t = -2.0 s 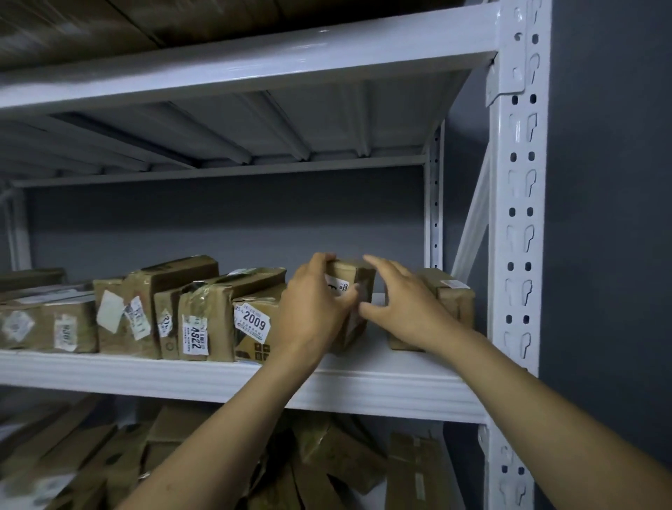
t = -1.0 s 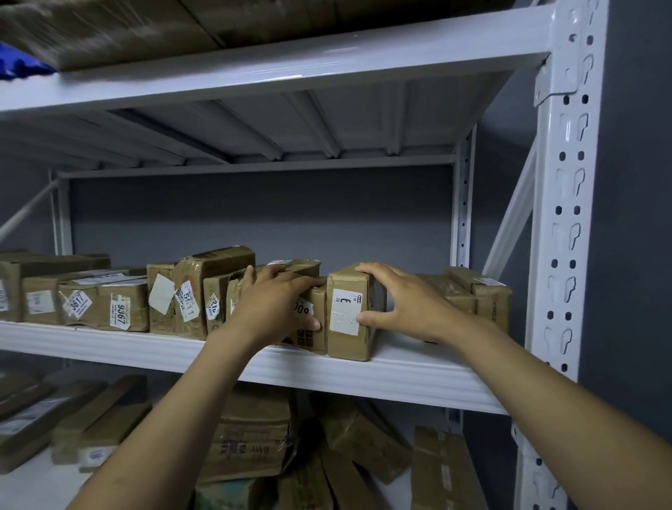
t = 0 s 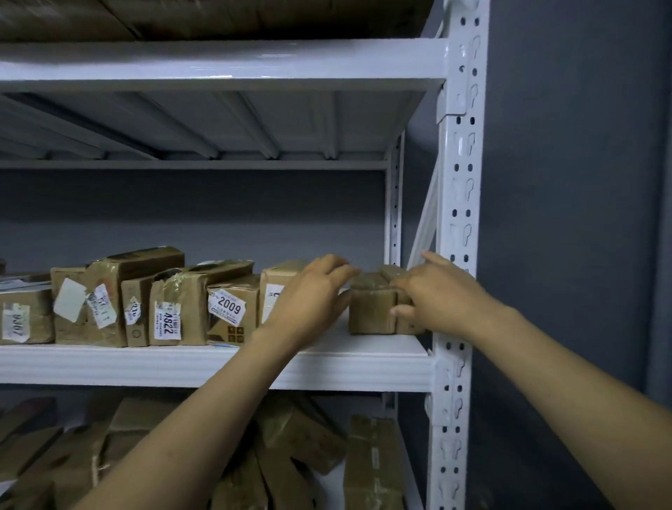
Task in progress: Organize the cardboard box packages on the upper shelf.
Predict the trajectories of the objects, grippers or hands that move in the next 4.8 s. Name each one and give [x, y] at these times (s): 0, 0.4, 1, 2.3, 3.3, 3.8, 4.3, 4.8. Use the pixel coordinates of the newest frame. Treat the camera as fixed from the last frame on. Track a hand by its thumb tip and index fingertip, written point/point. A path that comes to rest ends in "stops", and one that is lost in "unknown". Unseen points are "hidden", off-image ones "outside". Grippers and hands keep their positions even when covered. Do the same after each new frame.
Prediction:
narrow cardboard box with blank white label: [279, 291] [279, 291] [279, 291] [304, 286] [288, 303] stops
cardboard box labeled 7431: [372, 306] [370, 288] [360, 258] [379, 270] outside outside outside outside
left hand: [354, 290]/[358, 264] [395, 309]/[367, 288] [360, 292]/[328, 271] [308, 300]/[285, 266] [259, 507]/[172, 413] outside outside outside/[332, 471]
right hand: [387, 307]/[399, 299] [399, 323]/[401, 313] [361, 281]/[371, 275] [382, 277]/[371, 283] outside/[387, 471] outside outside outside/[405, 445]

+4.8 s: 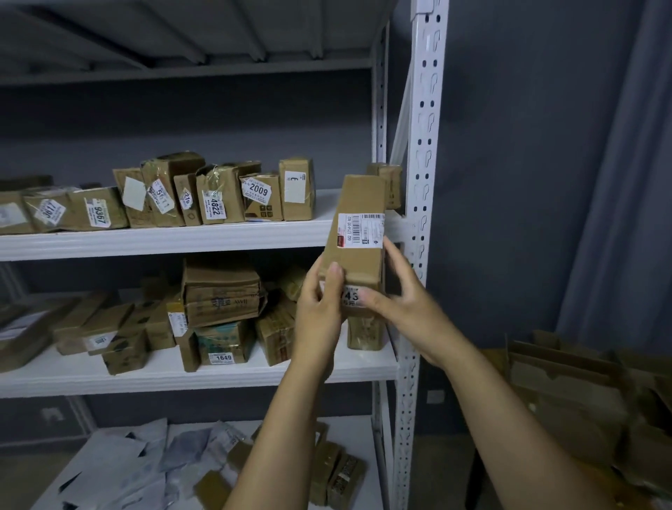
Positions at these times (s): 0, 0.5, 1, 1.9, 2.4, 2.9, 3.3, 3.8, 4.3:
cardboard box labeled 7431: [357, 242] [355, 207] [328, 194] [320, 189] stops
Yangzi cardboard box labeled 3347: [388, 184] [388, 184] [388, 184] [388, 184] [390, 193] [378, 196] [364, 152] [350, 172] [318, 294]
left hand: [342, 262]/[340, 252] [335, 226]/[327, 207] [295, 179]/[292, 147] [295, 175]/[294, 153] [379, 168]/[385, 150] [396, 177]/[390, 166] [367, 147]/[359, 129] [334, 214]/[326, 192] [299, 304]/[261, 263]
right hand: [353, 290]/[377, 232] [360, 214]/[368, 186] [334, 198]/[340, 173] [323, 194]/[327, 173] [403, 183]/[395, 164] [412, 190]/[401, 173] [401, 185]/[392, 167] [364, 193]/[359, 188] [344, 349]/[345, 293]

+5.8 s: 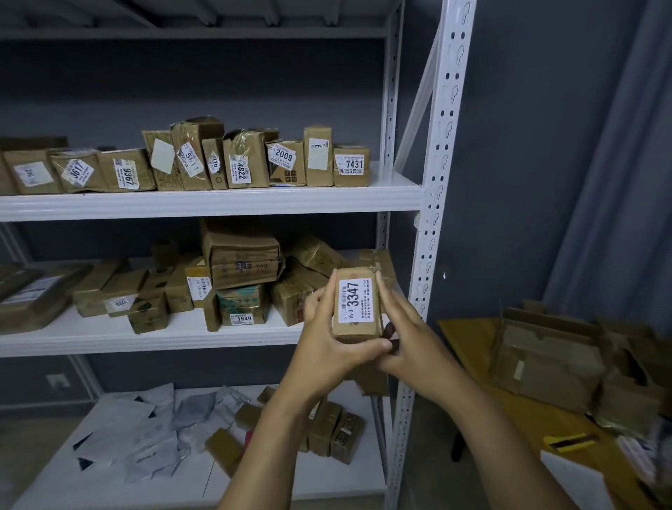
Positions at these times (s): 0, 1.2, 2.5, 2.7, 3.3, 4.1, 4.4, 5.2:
Yangzi cardboard box labeled 3347: [357, 306] [443, 232] [384, 154] [380, 153] [374, 153] [372, 152] [372, 152] hidden
left hand: [394, 346]/[347, 269] [422, 269]/[436, 168] [345, 163]/[344, 122] [344, 163]/[337, 121] [335, 159]/[329, 103] [271, 154]/[272, 122] [271, 154]/[276, 135] [108, 183]/[101, 159]
right hand: [358, 351]/[379, 269] [485, 230]/[515, 168] [373, 165]/[384, 135] [373, 162]/[378, 136] [363, 159]/[372, 138] [289, 156]/[286, 129] [284, 158]/[286, 137] [128, 178]/[135, 161]

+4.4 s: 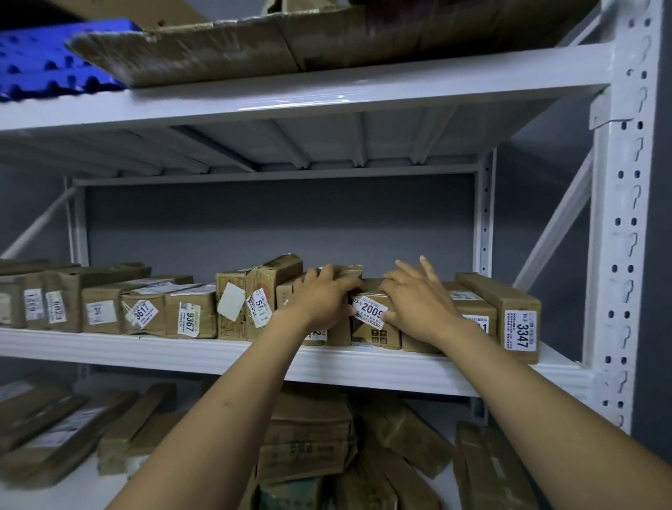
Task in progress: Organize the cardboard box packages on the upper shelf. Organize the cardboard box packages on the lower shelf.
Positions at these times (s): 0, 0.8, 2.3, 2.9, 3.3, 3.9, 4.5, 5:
left hand: [357, 306]/[364, 281] [154, 351]/[159, 317] outside outside outside outside outside outside
right hand: [374, 313]/[377, 284] [176, 353]/[193, 324] outside outside outside outside outside outside

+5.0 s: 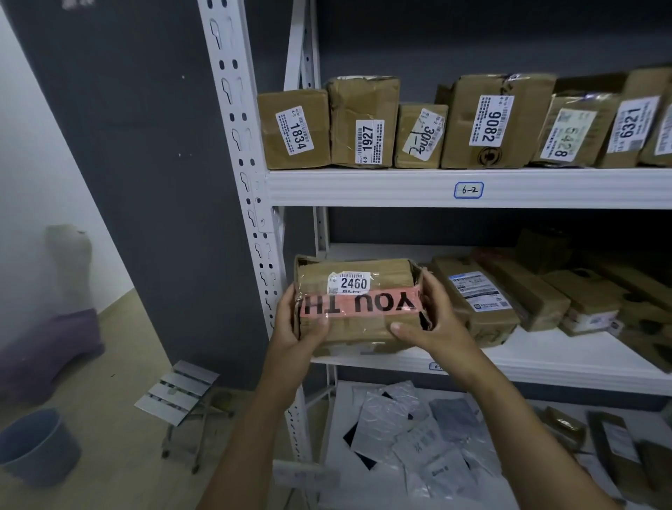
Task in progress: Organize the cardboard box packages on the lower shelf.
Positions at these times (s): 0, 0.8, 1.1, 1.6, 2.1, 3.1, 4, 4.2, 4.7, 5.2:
cardboard box with pink THANK YOU tape: [359, 304] [359, 311] [349, 301] [336, 295] [327, 291] [322, 280] [320, 288] stops
small dark brown box labeled 3004: [433, 291] [433, 291] [433, 291] [433, 291] [433, 291] [416, 297] [430, 299] [430, 296] [444, 296] [433, 293]
left hand: [331, 322]/[303, 282] [327, 331]/[304, 299] [323, 338]/[313, 336] [301, 325]/[251, 287] [305, 326]/[253, 284] [344, 320]/[332, 280] [450, 305]/[405, 288] [441, 308]/[397, 296] [445, 314]/[430, 282] [442, 311]/[413, 290]
right hand: [392, 328]/[415, 270] [396, 315]/[407, 274] [357, 303]/[364, 259] [330, 299]/[337, 255] [321, 292]/[325, 250] [396, 301]/[403, 280] [499, 328]/[492, 309] [481, 310]/[473, 297] [456, 314]/[461, 269] [445, 319]/[452, 268]

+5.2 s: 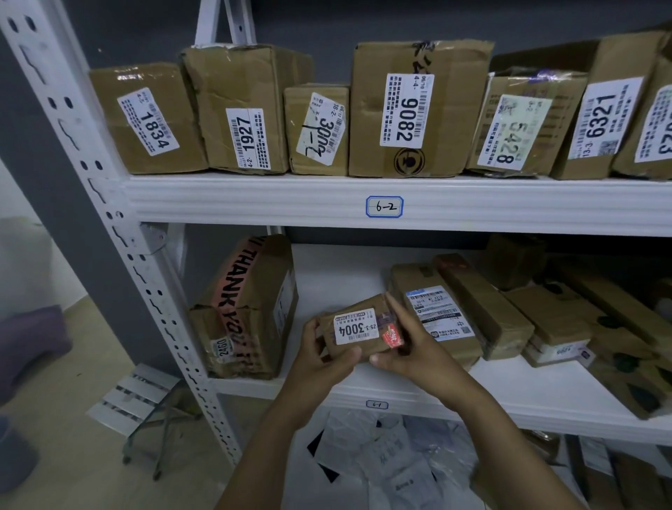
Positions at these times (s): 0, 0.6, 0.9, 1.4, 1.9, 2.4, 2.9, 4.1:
small dark brown box labeled 3004: [359, 328] [349, 333] [354, 330] [345, 325] [349, 327] [356, 325] [362, 330] [362, 330]
long cardboard box labeled 3007: [437, 314] [437, 314] [437, 314] [437, 314] [425, 314] [427, 314] [456, 305] [441, 314]
left hand: [363, 355]/[339, 321] [345, 373]/[335, 344] [348, 373]/[334, 319] [339, 363]/[332, 313] [342, 355]/[337, 307] [366, 354]/[350, 301] [495, 340]/[459, 314] [462, 313]/[441, 287]
right hand: [370, 362]/[385, 296] [349, 364]/[348, 318] [359, 361]/[357, 322] [350, 359]/[348, 314] [397, 337]/[405, 306] [436, 336]/[456, 307] [524, 307]/[495, 321] [467, 350]/[466, 286]

